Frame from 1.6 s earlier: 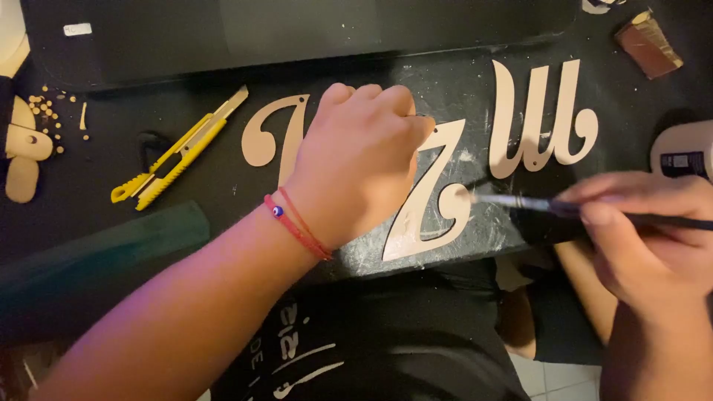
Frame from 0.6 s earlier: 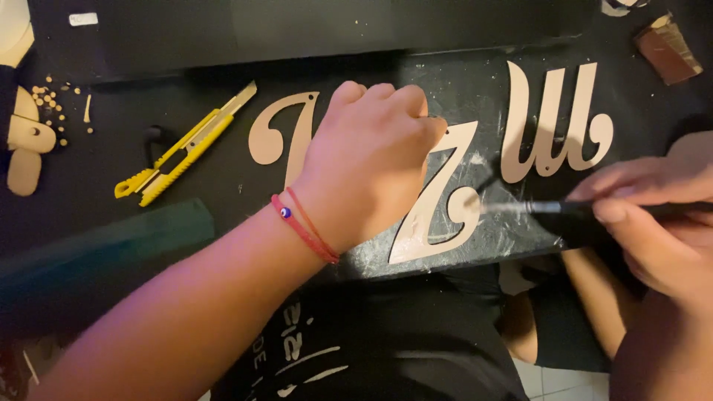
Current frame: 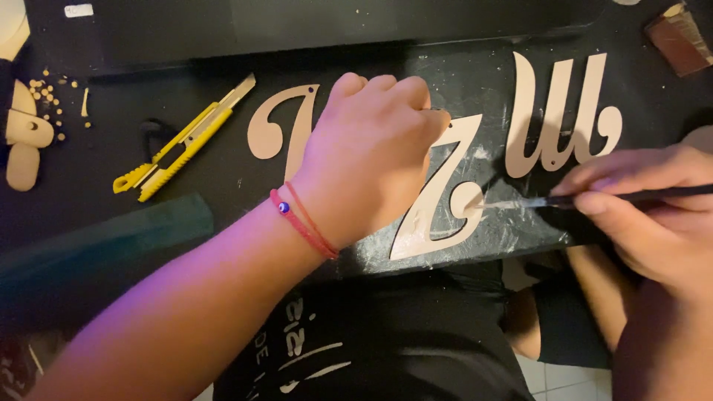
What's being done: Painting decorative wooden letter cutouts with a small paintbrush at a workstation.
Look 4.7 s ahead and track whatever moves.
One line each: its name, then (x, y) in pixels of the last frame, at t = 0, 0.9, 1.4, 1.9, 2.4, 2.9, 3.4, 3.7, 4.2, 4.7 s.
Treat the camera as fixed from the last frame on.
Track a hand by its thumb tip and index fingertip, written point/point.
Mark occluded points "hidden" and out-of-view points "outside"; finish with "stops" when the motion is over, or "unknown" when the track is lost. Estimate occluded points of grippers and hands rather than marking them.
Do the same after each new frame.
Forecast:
small black-handled paintbrush: (593, 199) (591, 201) (588, 203) (590, 204) (586, 201) (595, 219) (594, 198) (595, 208) (591, 198) (597, 273)
right hand: (586, 201)/(606, 192) (592, 195)/(586, 206) (592, 201)/(595, 202) (581, 206)/(606, 197) (563, 200)/(587, 197) (582, 216)/(595, 214) (586, 195)/(599, 196) (602, 205)/(606, 204) (598, 205)/(602, 203) (599, 275)/(611, 272)

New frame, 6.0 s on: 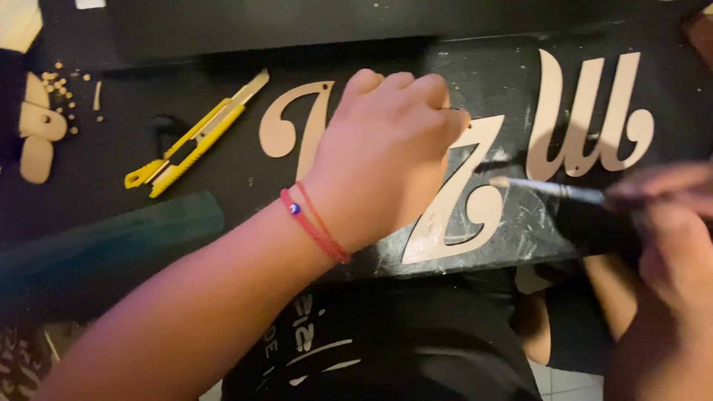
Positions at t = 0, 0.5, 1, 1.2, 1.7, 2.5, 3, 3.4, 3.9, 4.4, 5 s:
small black-handled paintbrush: (610, 199) (579, 250) (580, 251) (551, 299) (593, 253) (571, 274) (546, 333) (541, 341) (546, 315) (550, 324) (547, 336)
left hand: (427, 147)/(432, 155) (407, 146)/(429, 162) (400, 146)/(428, 163) (406, 144)/(430, 163) (393, 147)/(423, 166) (408, 140)/(427, 164) (409, 141)/(428, 165) (406, 142)/(424, 167) (412, 145)/(427, 166) (411, 138)/(432, 160) (406, 142)/(424, 167)
right hand: (657, 204)/(646, 213) (551, 252)/(575, 247) (555, 254)/(579, 256) (510, 273)/(539, 279) (599, 253)/(614, 264) (564, 276)/(578, 278) (506, 326)/(528, 322) (501, 327)/(509, 326) (528, 317)/(527, 300) (527, 326)/(538, 312) (537, 324)/(528, 331)

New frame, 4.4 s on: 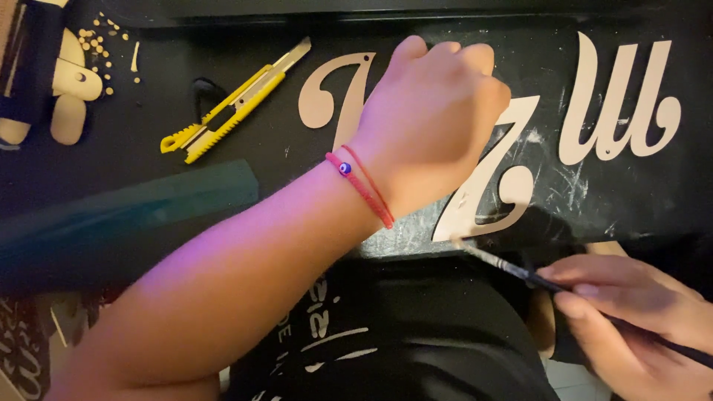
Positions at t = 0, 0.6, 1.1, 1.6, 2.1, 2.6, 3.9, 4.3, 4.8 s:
wooden letter Z cutout: (488, 168) (486, 171) (486, 171) (487, 180) (509, 185) (510, 186) (504, 185) stops
small black-handled paintbrush: (586, 301) (582, 313) (560, 331) (647, 260) (665, 260) (710, 218) (632, 295) (640, 287) (653, 257)
left hand: (449, 117)/(468, 140) (444, 120)/(461, 146) (440, 121)/(461, 144) (459, 136)/(465, 136) (485, 136)/(520, 125) (499, 140)/(526, 123) (502, 140)/(528, 117) (494, 141)/(521, 125) (496, 139)/(523, 124)
right hand: (561, 304)/(575, 289) (572, 302)/(561, 309) (531, 309)/(534, 320) (701, 292)/(707, 287) (633, 253)/(657, 260) (708, 216)/outside (583, 281)/(600, 290) (591, 278)/(605, 278) (619, 255)/(644, 260)

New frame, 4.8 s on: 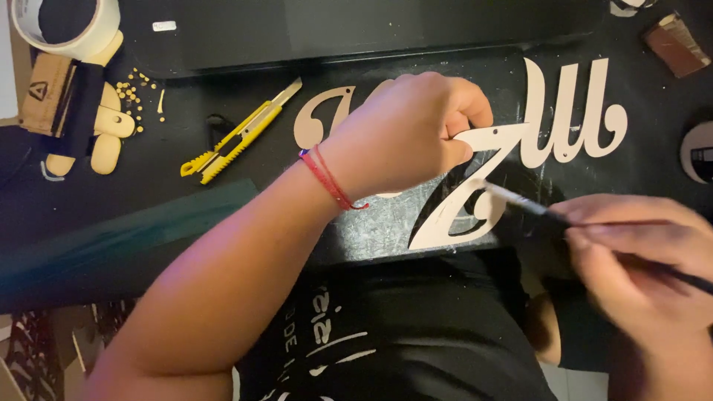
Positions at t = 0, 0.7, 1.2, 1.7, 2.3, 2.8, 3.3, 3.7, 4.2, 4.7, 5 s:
small black-handled paintbrush: (596, 235) (572, 279) (582, 242) (525, 313) (589, 258) (578, 280) (592, 260) (558, 276) (563, 285) (546, 300) (564, 278)
left hand: (457, 147)/(480, 133) (458, 148)/(472, 139) (451, 146)/(470, 141) (456, 148)/(470, 139) (454, 148)/(466, 144) (455, 147)/(466, 140) (454, 147)/(469, 140) (452, 150)/(467, 143) stops
right hand: (570, 237)/(589, 238) (529, 275)/(540, 278) (559, 246)/(579, 248) (493, 320)/(507, 311) (569, 261)/(588, 262) (551, 280)/(571, 281) (573, 262)/(601, 266) (529, 267)/(540, 270) (524, 272)/(536, 273) (503, 289)/(514, 283) (537, 261)/(535, 278)

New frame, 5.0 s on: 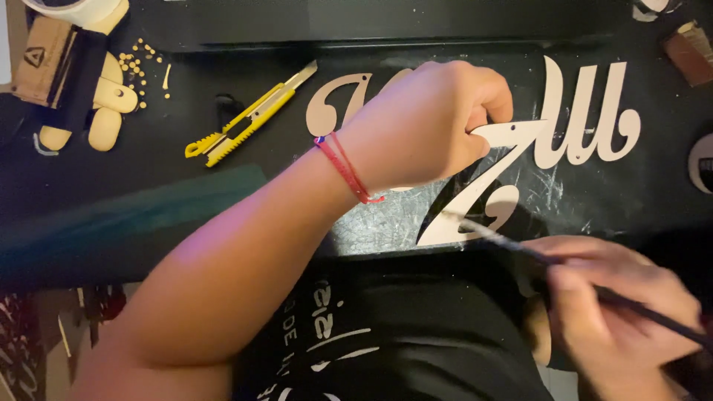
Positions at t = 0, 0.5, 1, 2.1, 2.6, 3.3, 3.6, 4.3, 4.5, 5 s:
small black-handled paintbrush: (582, 277) (596, 287) (639, 243) (658, 243) (661, 238) (678, 224) (684, 196) (699, 193) (704, 184) (659, 256)
left hand: (470, 143)/(484, 135) (466, 142)/(486, 134) (481, 140)/(496, 129) (475, 136)/(491, 126) (467, 127)/(488, 128) (471, 122)/(493, 134) (467, 124)/(490, 138) (478, 134)/(496, 132) (472, 133)/(494, 139) (477, 128)/(499, 128)
right hand: (555, 259)/(551, 276) (564, 292)/(584, 280) (620, 223)/(647, 236) (602, 229)/(636, 233) (604, 213)/(641, 225) (626, 196)/(661, 209) (682, 172)/(666, 195) (698, 202)/outside (667, 177)/(699, 179) (613, 256)/(635, 256)

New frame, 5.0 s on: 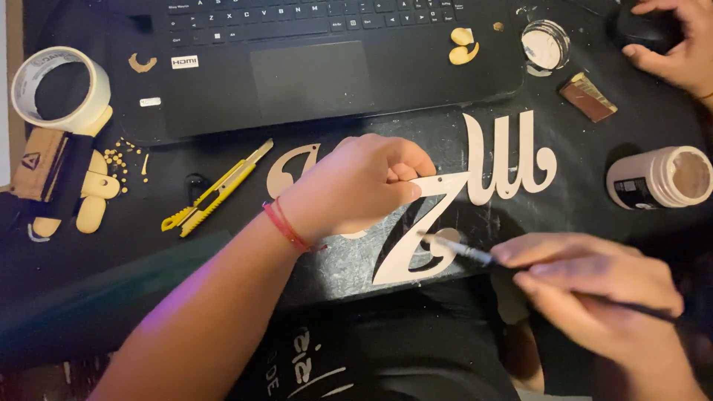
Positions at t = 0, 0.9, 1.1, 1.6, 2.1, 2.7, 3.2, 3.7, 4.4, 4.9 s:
small black-handled paintbrush: (551, 281) (552, 329) (507, 338) (589, 255) (592, 246) (581, 303) (602, 272) (589, 232) (590, 263) (598, 288)
left hand: (404, 185)/(427, 181) (408, 187)/(425, 182) (410, 188)/(425, 179) (407, 188)/(424, 185) (404, 191)/(425, 194) (415, 194)/(429, 183) (416, 195)/(431, 183) (405, 193)/(435, 168) (399, 187)/(431, 179) (401, 189)/(430, 180)
right hand: (520, 284)/(533, 283) (504, 328)/(496, 299) (454, 316)/(472, 318) (535, 240)/(553, 243) (560, 240)/(593, 248) (530, 285)/(554, 278) (575, 254)/(599, 264) (556, 221)/(569, 224) (552, 246)/(567, 249) (535, 253)/(557, 259)

